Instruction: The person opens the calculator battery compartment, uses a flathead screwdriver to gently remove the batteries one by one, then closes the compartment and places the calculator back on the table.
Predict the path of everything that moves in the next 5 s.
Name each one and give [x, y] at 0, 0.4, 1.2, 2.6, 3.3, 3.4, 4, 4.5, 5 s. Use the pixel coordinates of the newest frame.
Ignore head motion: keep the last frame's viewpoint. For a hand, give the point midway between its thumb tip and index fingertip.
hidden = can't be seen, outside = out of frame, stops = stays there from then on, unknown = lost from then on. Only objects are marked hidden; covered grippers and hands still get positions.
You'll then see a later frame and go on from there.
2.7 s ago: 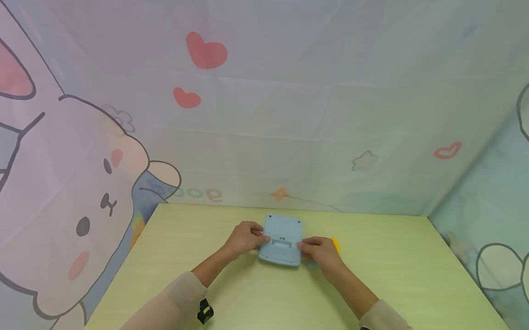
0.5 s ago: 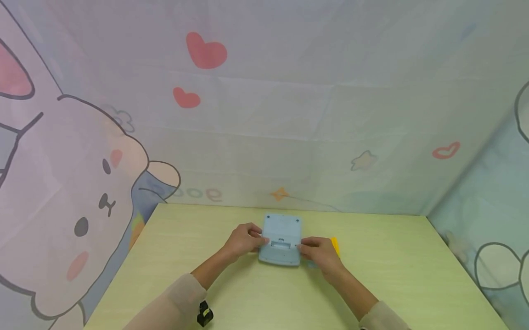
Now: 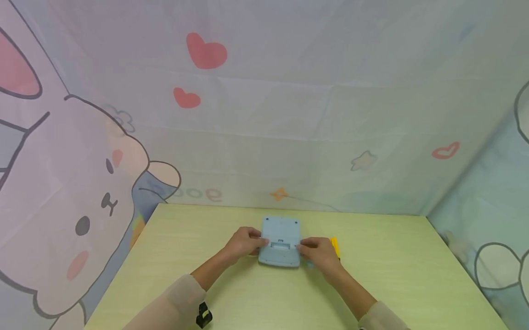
light blue battery cover: [312, 265] [312, 265] [312, 265] [312, 265] [314, 263] [314, 263] [313, 263] [307, 262] [299, 257]
right hand: [295, 240] [295, 240] [295, 240] [307, 251] [309, 256] [309, 257] [308, 258] [301, 257] [294, 252]

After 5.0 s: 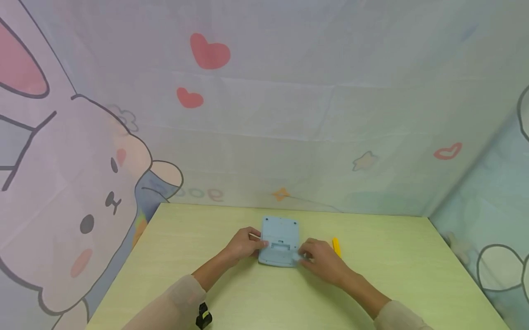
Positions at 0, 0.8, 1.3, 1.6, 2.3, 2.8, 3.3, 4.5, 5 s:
light blue battery cover: [300, 257] [290, 247] [285, 246] stops
right hand: [295, 252] [287, 244] [283, 244] [281, 243] [278, 242] [278, 242] [277, 242] [279, 243] [286, 241]

